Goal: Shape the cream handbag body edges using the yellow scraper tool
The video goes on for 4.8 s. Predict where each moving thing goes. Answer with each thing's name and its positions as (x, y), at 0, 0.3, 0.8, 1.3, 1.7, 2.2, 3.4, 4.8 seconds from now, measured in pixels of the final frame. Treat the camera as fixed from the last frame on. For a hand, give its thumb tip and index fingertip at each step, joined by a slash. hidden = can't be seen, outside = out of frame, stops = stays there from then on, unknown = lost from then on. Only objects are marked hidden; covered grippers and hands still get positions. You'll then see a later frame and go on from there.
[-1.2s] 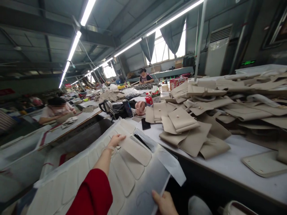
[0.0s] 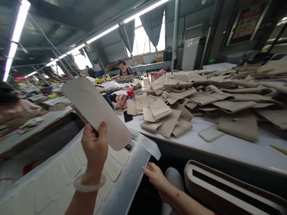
cream lining insert with rounded base panel: (96, 113) (186, 132) (282, 163) (258, 165) (247, 169) (225, 175) (241, 190) (249, 196)
cream handbag body: (233, 192) (233, 192) (233, 192) (233, 192) (233, 192) (233, 204) (238, 197) (246, 202)
left hand: (106, 123)/(103, 126) (202, 173)/(200, 170) (245, 173)/(235, 137) (218, 165)/(207, 143) (212, 170)/(208, 160) (183, 165)/(187, 164) unknown
right hand: (143, 164)/(145, 162) (198, 171)/(210, 131) outside (275, 189)/outside (265, 191)/(275, 159) (239, 197)/(227, 166) (208, 185)/(204, 182) (210, 184)/(200, 178)

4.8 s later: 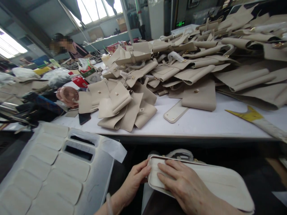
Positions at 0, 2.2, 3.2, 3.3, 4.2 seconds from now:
cream lining insert with rounded base panel: (203, 183) (189, 177) (180, 172) (178, 171) (201, 183)
cream handbag body: (200, 186) (196, 182) (187, 177) (185, 175) (201, 180)
left hand: (151, 167)/(155, 157) outside/(250, 200) (250, 206)/(243, 196) (247, 202)/(241, 196) (237, 174)/(243, 185)
right hand: (166, 183)/(156, 179) (223, 162)/(212, 169) (250, 188)/(250, 205) (249, 187)/(250, 205) (259, 189)/(234, 179)

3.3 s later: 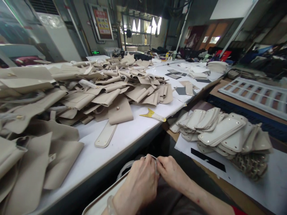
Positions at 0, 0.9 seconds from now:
cream lining insert with rounded base panel: (114, 197) (135, 187)
cream handbag body: (120, 195) (132, 186)
left hand: (155, 173)/(155, 171) (150, 157)/(155, 161)
right hand: (157, 160)/(160, 172) (157, 158)/(150, 162)

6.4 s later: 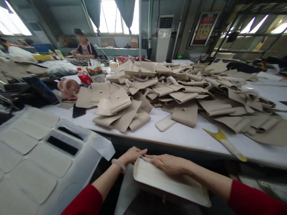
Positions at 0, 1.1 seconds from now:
right hand: (151, 161)/(144, 156) (179, 159)/(175, 154)

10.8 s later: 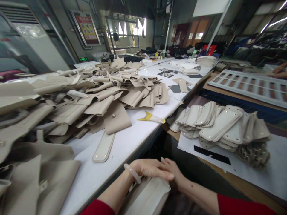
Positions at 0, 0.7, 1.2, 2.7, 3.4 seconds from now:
cream lining insert with rounded base panel: (149, 197) (144, 211) (144, 210) (144, 198) (140, 210)
cream handbag body: (146, 197) (144, 213) (143, 211) (143, 197) (141, 210)
yellow scraper tool: (152, 118) (170, 129) (193, 204) (173, 195) (170, 211)
left hand: (174, 179)/(174, 181) (169, 199)/(175, 174) (170, 192)/(172, 171) (166, 186)/(168, 162) (162, 167)/(159, 160)

